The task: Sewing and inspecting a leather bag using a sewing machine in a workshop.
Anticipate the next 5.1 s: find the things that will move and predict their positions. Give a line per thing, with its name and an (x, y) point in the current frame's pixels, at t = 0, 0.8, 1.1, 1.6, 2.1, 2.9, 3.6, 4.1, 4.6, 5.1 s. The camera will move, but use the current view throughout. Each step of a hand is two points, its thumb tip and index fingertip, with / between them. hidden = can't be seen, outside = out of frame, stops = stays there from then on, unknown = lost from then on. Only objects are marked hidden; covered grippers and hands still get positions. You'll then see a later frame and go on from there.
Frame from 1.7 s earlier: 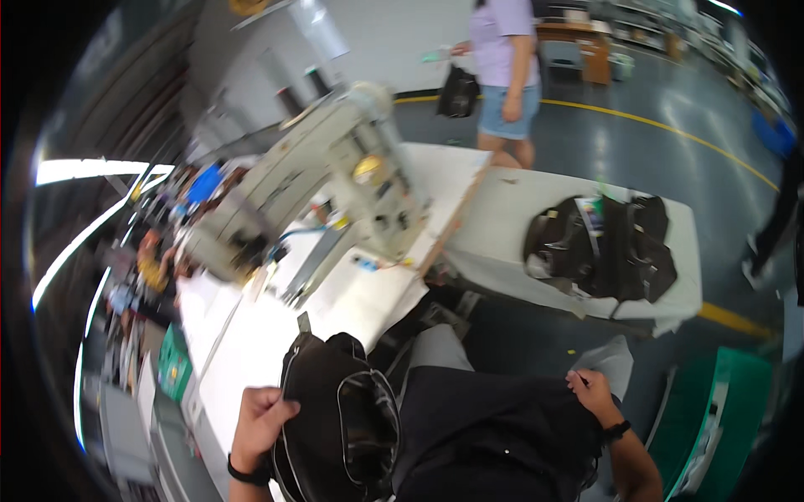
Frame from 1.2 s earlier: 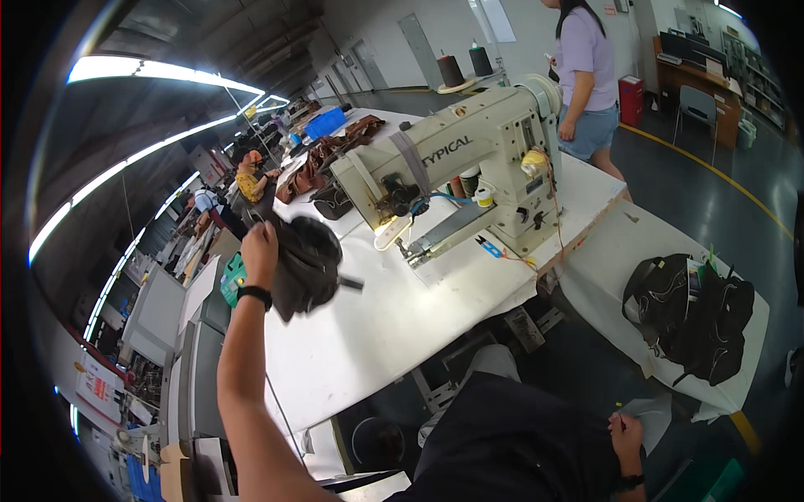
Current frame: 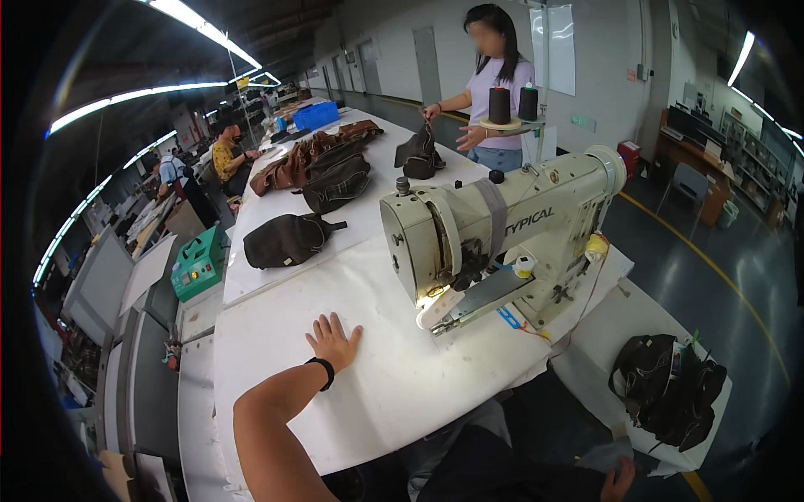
left hand: (360, 330)/(331, 315) (341, 307)/(319, 305) (368, 307)/(317, 300) (364, 339)/(334, 326) (359, 337)/(333, 324) (358, 337)/(330, 325) (359, 334)/(329, 320) (474, 342)/(461, 321) (448, 321)/(437, 302) (365, 315)/(352, 305)
right hand: (611, 470)/(621, 458) (615, 480)/(624, 466) (614, 479)/(625, 467) (612, 482)/(624, 468) (615, 476)/(627, 464) (614, 477)/(625, 464) (615, 478)/(624, 467) (607, 477)/(620, 465) (607, 479)/(621, 466) (667, 418)/(698, 399)

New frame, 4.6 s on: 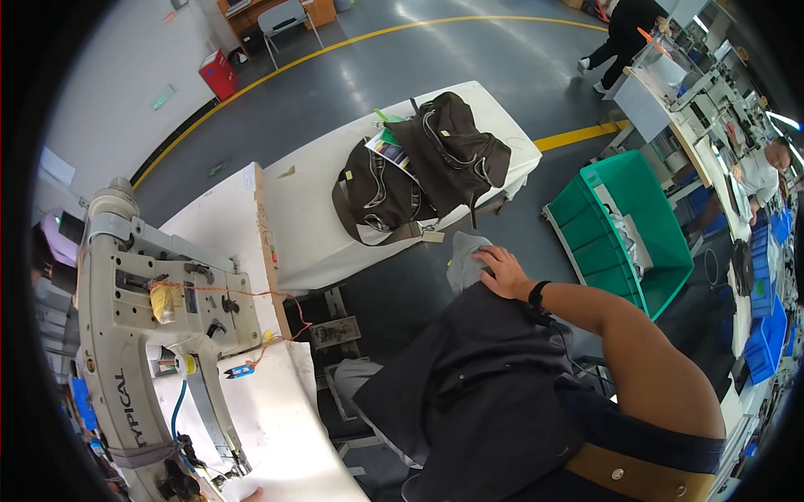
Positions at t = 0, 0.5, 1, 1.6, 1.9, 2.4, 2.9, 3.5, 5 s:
dark brown zippered waist bag: (465, 144) (465, 144) (485, 114) (476, 134) (494, 133) (494, 133) (494, 133) (494, 133) (491, 144)
dark brown bag with green tag and printed sheet: (425, 166) (425, 166) (425, 166) (425, 166) (425, 166) (442, 155) (430, 152) (421, 159) (439, 165)
left hand: (249, 404)/(234, 400) (247, 471)/(241, 472) (257, 492)/(248, 496) (275, 498)/outside (297, 499)/outside (297, 489)/outside outside outside/(298, 492) (293, 495)/outside
right hand: (483, 275)/(477, 256) (452, 186)/(456, 140) (521, 92)/(519, 91) (504, 150)/(507, 133) (459, 170)/(463, 140) (448, 183)/(449, 173) (452, 159)/(443, 164) (444, 165)/(435, 172) (507, 169)/(507, 169)

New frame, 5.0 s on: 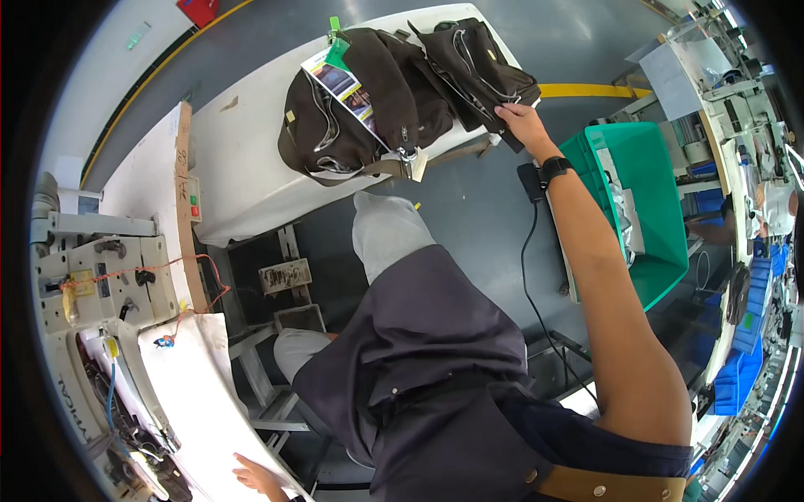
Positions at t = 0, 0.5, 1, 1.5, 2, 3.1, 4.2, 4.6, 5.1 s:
dark brown zippered waist bag: (477, 73) (494, 72) (593, 52) (325, 409) (340, 400) (344, 393) (391, 378) (397, 370) (388, 372)
left hand: (235, 452)/(234, 470) (235, 448)/(231, 464) (276, 453)/(253, 431) (266, 342)/(288, 327) (286, 339)/(307, 332) (295, 339)/(311, 339) (286, 345)/(296, 335) (293, 343)/(303, 332) (296, 339)/(307, 331)
right hand: (497, 108)/(497, 108) (503, 113)/(510, 113) outside/(663, 20) (539, 295)/(539, 288) (501, 285)/(498, 281) (495, 277)/(494, 273) (487, 280)/(488, 288) (482, 288)/(467, 292) (480, 282)/(472, 281)

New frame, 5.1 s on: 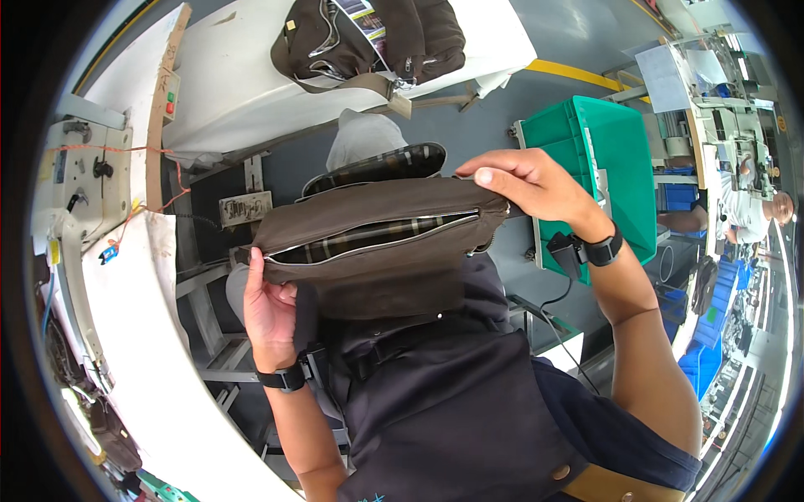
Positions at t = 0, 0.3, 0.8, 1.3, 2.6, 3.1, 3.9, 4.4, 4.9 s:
dark brown zippered waist bag: (379, 238) (374, 238) (367, 238) (382, 223) (391, 176) (349, 204) (188, 478) (169, 462) (168, 456)
left hand: (252, 251)/(266, 242) (253, 251)/(266, 245) (252, 260)/(267, 251) (257, 272)/(273, 260) (395, 210)/(384, 250) (389, 294)/(382, 331) (265, 458)/(270, 445) (187, 466)/(198, 457) (223, 483)/(224, 475)
right hand: (478, 172)/(464, 180) (551, 166)/(521, 190) (463, 209)/(468, 227) (495, 170)/(479, 186) (422, 94)/(410, 116) (335, 95)/(327, 121) unknown

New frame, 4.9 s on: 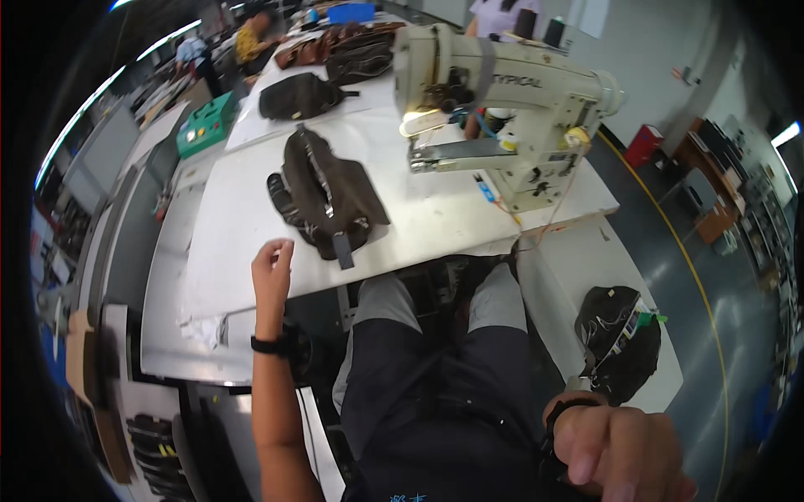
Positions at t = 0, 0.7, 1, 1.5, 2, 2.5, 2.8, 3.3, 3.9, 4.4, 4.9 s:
dark brown zippered waist bag: (324, 195) (318, 199) (326, 202) (331, 209) (344, 220) (348, 231) (341, 231) (338, 231) (324, 208) (332, 186) (332, 186)
left hand: (290, 244)/(291, 247) (301, 144)/(285, 134) (308, 142)/(304, 150) (308, 146)/(304, 156) (304, 157)/(304, 172) (291, 169)/(300, 183) (280, 175)/(292, 188) (272, 171)/(288, 184) (263, 171)/(266, 178) (265, 260)/(244, 246) (272, 294)/(239, 255)
right hand: (688, 492)/outside (326, 247)/(332, 265) (338, 244)/(334, 257) (357, 246)/(351, 263) (387, 254)/(385, 277) (414, 289)/(410, 303) (425, 286)/(422, 297) (439, 289)/(437, 298) (399, 258)/(404, 281) (400, 229)/(391, 247) (423, 242)/(418, 252)

